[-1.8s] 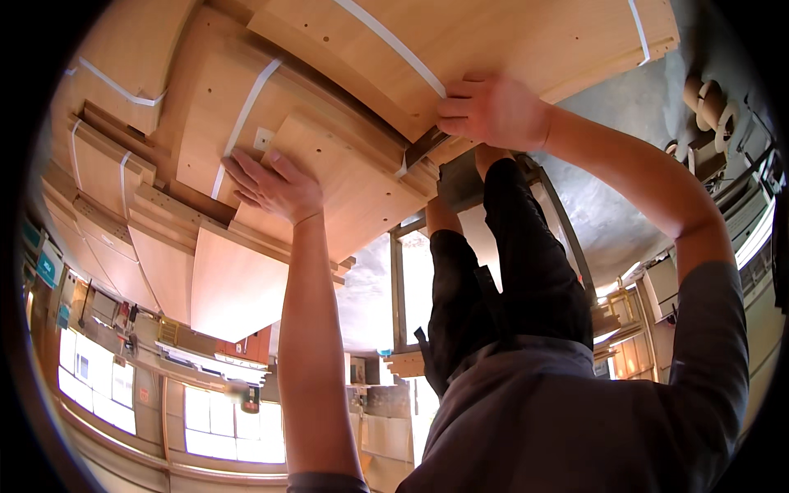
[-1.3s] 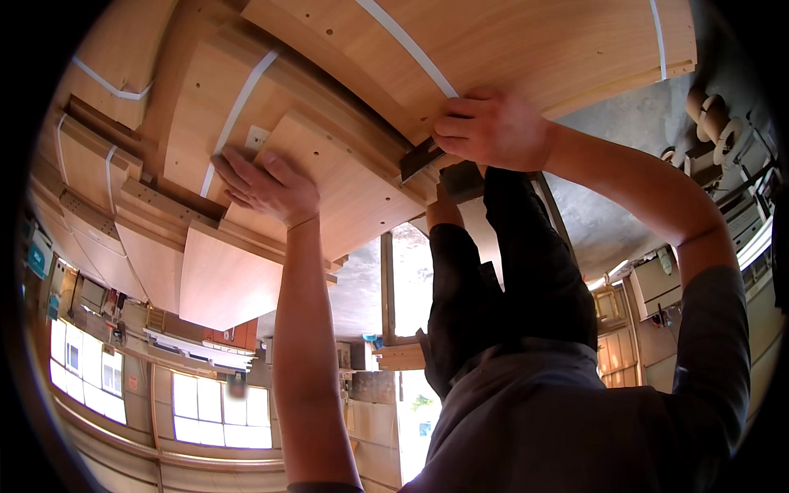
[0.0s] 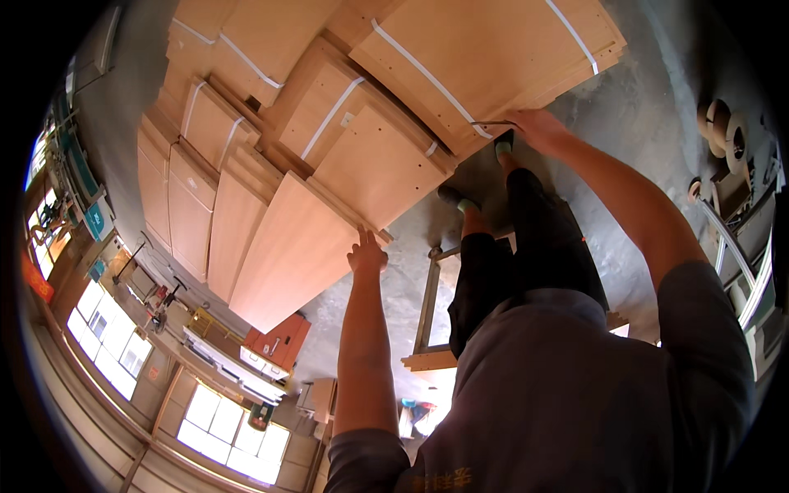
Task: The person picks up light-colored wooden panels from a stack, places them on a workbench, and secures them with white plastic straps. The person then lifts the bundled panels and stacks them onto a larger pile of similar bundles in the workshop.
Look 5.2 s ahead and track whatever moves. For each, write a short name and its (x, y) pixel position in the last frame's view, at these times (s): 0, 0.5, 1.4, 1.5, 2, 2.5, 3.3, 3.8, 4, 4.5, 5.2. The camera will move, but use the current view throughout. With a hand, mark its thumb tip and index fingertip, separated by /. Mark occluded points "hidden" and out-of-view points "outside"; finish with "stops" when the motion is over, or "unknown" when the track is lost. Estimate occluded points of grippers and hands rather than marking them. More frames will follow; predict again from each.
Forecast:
flat metal hand tool: (497, 123) (689, 333) (538, 363) (536, 360) (430, 371) (401, 384) (436, 404) (506, 354) (497, 340) hidden hidden
left hand: (380, 255)/(369, 230) (418, 237)/(411, 227) (341, 249)/(342, 238) (349, 249)/(351, 236) (323, 258)/(321, 238) (379, 320)/(376, 314) (429, 402)/(429, 400) (496, 353)/(496, 349) (487, 340)/(488, 334) (464, 393)/(472, 396) (457, 441)/(459, 440)
right hand: (517, 129)/(509, 121) (671, 325)/(674, 329) (531, 357)/(530, 360) (526, 354)/(528, 357) (420, 368)/(424, 370) (401, 388)/(402, 387) (406, 396)/(407, 393) (362, 370)/(361, 366) (370, 363)/(370, 359) (408, 388)/(408, 386) (413, 396)/(412, 392)

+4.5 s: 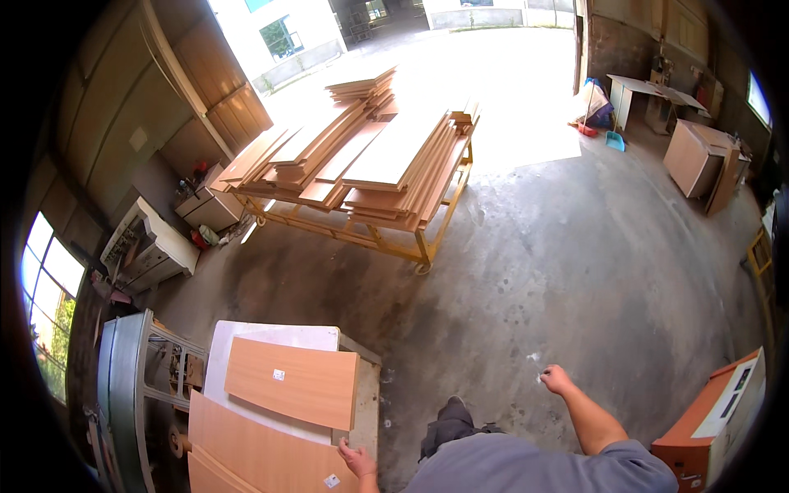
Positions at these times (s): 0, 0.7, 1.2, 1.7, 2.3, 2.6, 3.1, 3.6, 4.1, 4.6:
bundle of light wooden panels with a label: (434, 108) (434, 108) (434, 108) (434, 108) (424, 119) (425, 120) (432, 110) (436, 115) (457, 118) (453, 106)
left hand: (357, 450)/(343, 442) (485, 162)/(484, 160) (430, 108)/(427, 108) (460, 107)/(452, 116) (455, 129)/(447, 141) (456, 130)/(449, 138) (464, 124)/(459, 131) (468, 133)/(471, 140) (479, 131)/(480, 140) (494, 134)/(495, 138)
right hand: (541, 377)/(545, 371) (568, 298)/(569, 303) (559, 181)/(559, 185) (494, 109)/(496, 111) (458, 108)/(458, 110) (460, 108)/(460, 111) (468, 103)/(465, 104) (470, 106)/(476, 110) (481, 104)/(487, 115) (492, 92)/(494, 100)

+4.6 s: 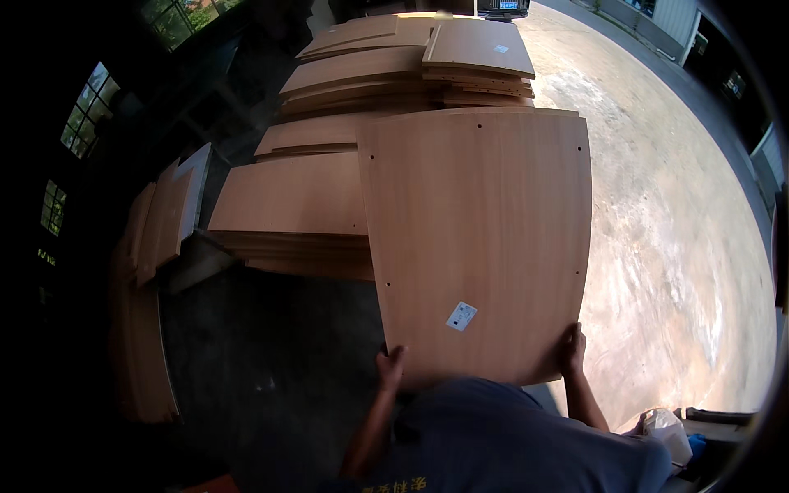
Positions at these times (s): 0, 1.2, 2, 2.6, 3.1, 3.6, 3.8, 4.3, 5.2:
bundle of light wooden panels with a label: (478, 244) (174, 415) outside outside outside outside outside outside outside
left hand: (401, 346)/(401, 347) (213, 463)/(221, 462) outside outside outside outside outside outside outside
right hand: (577, 323)/(561, 329) (176, 351)/(184, 359) (167, 461)/(180, 460) outside outside outside outside outside (178, 489)/(179, 489)

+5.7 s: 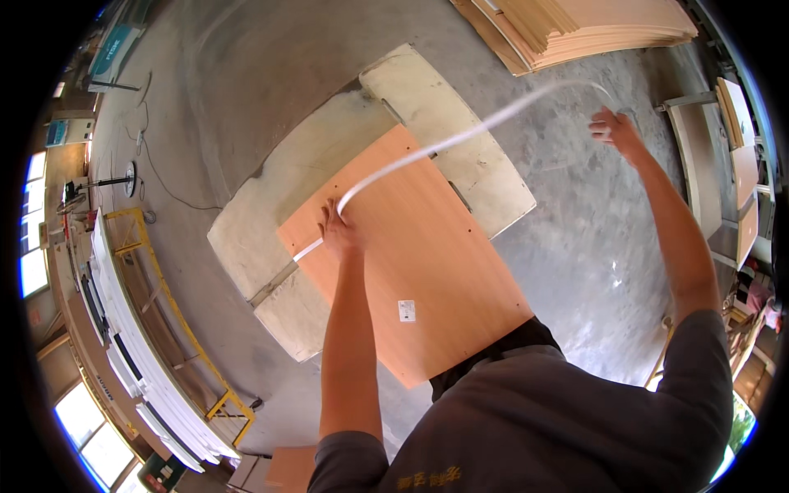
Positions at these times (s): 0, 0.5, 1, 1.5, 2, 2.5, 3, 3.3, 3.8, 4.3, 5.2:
white plastic strap: (438, 147) (394, 71) (367, 112) (403, 47) (424, 63) (372, 157) (371, 186) (366, 200) (354, 203) (359, 197) (341, 195)
left hand: (343, 205)/(334, 198) (322, 194)/(323, 194) (321, 194)/(322, 197) (328, 203)/(332, 207) (335, 207)/(335, 213) (333, 211)/(326, 196) (339, 224)/(318, 198) (376, 323)/(352, 327) (407, 364)/(403, 365) (417, 357)/(400, 353) (387, 361)/(395, 356)
right hand: (604, 112)/(600, 122) (478, 101)/(474, 96) (462, 114)/(460, 108) (443, 132)/(438, 138) (428, 146)/(423, 146) (497, 229)/(503, 203) (514, 303)/(509, 305) (519, 297)/(515, 288) (519, 294)/(517, 285) (526, 298)/(526, 261) (523, 285)/(517, 283)

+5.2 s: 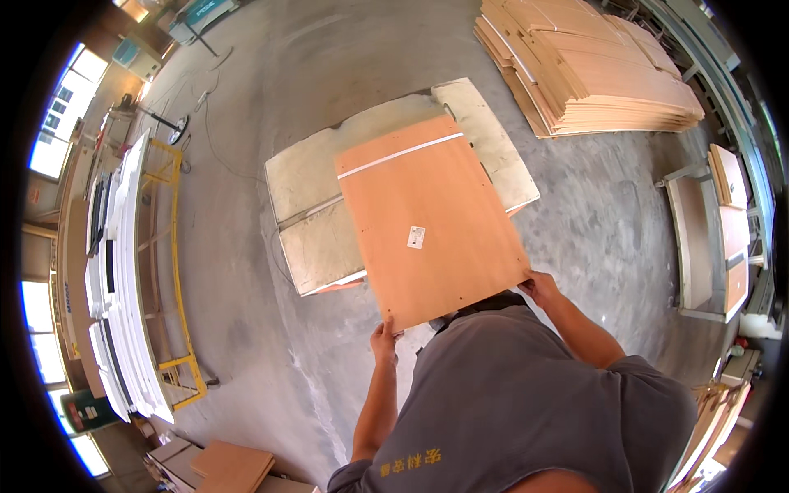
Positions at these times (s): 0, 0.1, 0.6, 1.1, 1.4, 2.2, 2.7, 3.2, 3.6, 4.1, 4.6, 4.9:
bundle of light wooden panels with a label: (429, 219) (417, 191) (393, 139) (391, 133) stops
white plastic strap: (399, 153) (387, 130) (372, 89) (368, 82) stops
white plastic strap: (323, 206) (323, 206) (323, 206) (313, 214) (288, 206) (357, 80) (392, 56) (382, 54) (386, 84) (430, 82) (471, 92) (455, 128)
left hand: (387, 314)/(394, 317) (376, 286)/(383, 293) (359, 220)/(354, 222) (299, 228)/(281, 238) (273, 207)/(275, 207) (152, 156)/(166, 168) (161, 62)/(168, 92) (171, 60)/(180, 91) (188, 49)/(199, 79) (345, 41)/(347, 70) (466, 106)/(455, 123) (436, 142)/(422, 152)
right hand: (524, 266)/(519, 269) (511, 242)/(507, 245) (458, 189)/(455, 196) (467, 194)/(467, 197) (439, 197)/(437, 190) (530, 127)/(531, 127) (490, 139)/(488, 136) (479, 141)/(476, 145) (475, 153)/(477, 148) (507, 182)/(508, 172) (525, 192)/(526, 182) (541, 217)/(545, 209)

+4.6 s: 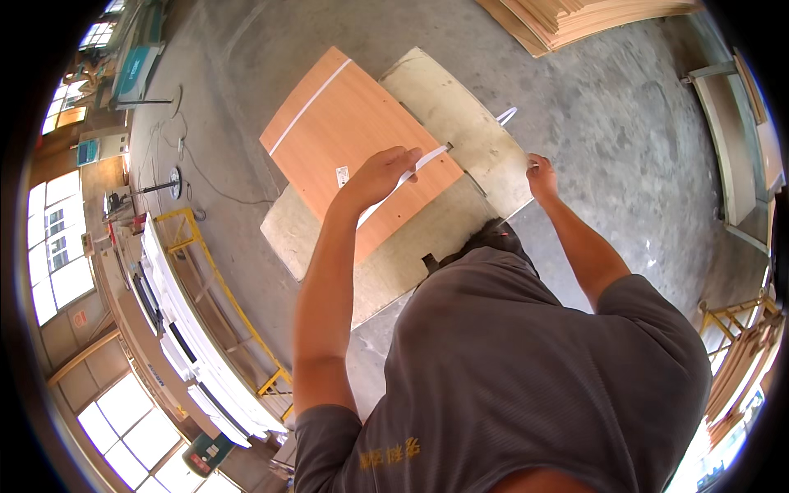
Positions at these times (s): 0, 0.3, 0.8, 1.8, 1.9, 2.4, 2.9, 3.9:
bundle of light wooden panels with a label: (357, 150) (357, 150) (353, 151) (361, 134) (366, 136) (364, 137) (369, 161) (489, 285)
white plastic strap: (307, 105) (307, 105) (303, 106) (312, 96) (318, 95) (316, 97) (317, 124) (405, 285)
white plastic strap: (397, 185) (413, 170) (387, 192) (393, 185) (397, 187) (394, 188) (401, 212) (549, 319)
left hand: (412, 153)/(409, 174) (404, 175)/(395, 183) (350, 243)/(357, 245) (366, 220)/(374, 234) (365, 219)/(374, 236) (361, 222)/(370, 241) (371, 251)/(380, 266) (381, 293)/(399, 291)
right hand: (531, 170)/(530, 156) (556, 190)/(559, 177) (551, 245)/(553, 247) (521, 320)/(520, 319) (520, 307)/(522, 305) (519, 322)/(520, 321) (498, 297)/(496, 287) (565, 328)/(563, 335)

